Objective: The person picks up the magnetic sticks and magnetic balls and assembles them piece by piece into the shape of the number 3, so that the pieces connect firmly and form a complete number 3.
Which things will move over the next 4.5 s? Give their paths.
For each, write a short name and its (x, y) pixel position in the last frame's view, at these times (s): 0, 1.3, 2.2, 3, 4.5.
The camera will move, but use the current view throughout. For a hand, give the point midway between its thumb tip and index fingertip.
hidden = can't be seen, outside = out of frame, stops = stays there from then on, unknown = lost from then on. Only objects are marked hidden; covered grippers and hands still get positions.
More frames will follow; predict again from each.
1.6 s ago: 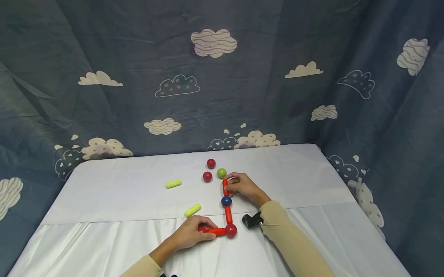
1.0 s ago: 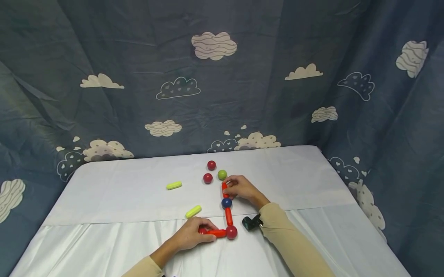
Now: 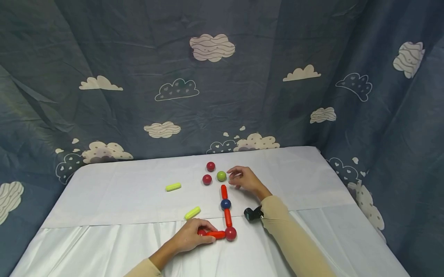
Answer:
right hand: (234, 177) (229, 172) (229, 177) (228, 179) (232, 190)

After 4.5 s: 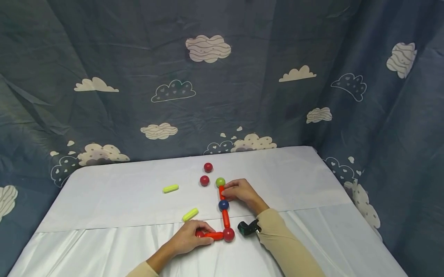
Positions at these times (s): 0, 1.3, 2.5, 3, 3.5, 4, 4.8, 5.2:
yellow magnetic stick: (190, 215) (190, 215) (194, 206) (205, 191) (207, 185) stops
left hand: (221, 237) (220, 236) (203, 207) (214, 192) (215, 186) (216, 184) (215, 182) (215, 169)

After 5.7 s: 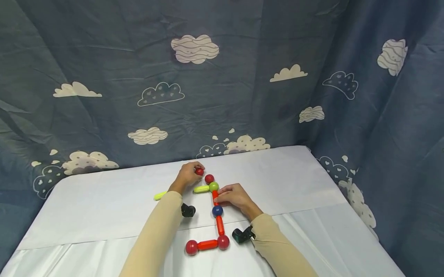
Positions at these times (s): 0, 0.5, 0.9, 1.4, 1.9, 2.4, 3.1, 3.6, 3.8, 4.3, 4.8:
red magnetic ball: (199, 171) (191, 174) (186, 182) (182, 190) (187, 190) stops
left hand: (208, 174) (201, 175) (196, 180) (192, 189) (196, 188) (198, 188) (191, 185) (172, 187) (171, 190) (171, 193) (173, 195)

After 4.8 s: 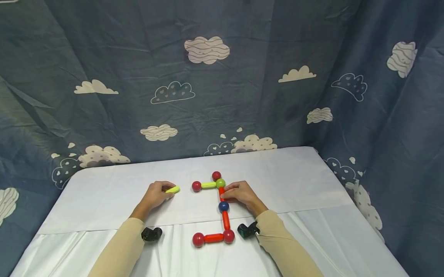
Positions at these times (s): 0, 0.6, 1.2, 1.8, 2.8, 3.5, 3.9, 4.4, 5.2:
yellow magnetic stick: (173, 190) (184, 202) (204, 207) (211, 207) stops
red magnetic ball: (216, 176) (216, 176) (216, 176) (216, 176) (216, 176) (216, 176) (216, 175) (216, 174) (200, 181)
left hand: (181, 190) (193, 203) (213, 209) (220, 209) (222, 200) (223, 171) (223, 176) (223, 175) (208, 180)

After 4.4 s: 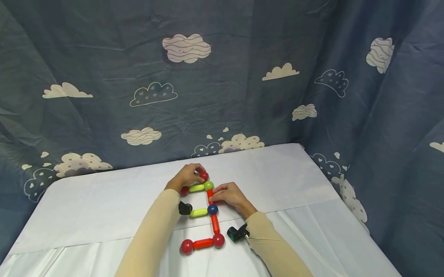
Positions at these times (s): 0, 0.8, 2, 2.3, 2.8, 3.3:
red magnetic ball: (204, 176) (187, 184) (182, 213) stops
left hand: (211, 176) (195, 183) (190, 213) stops

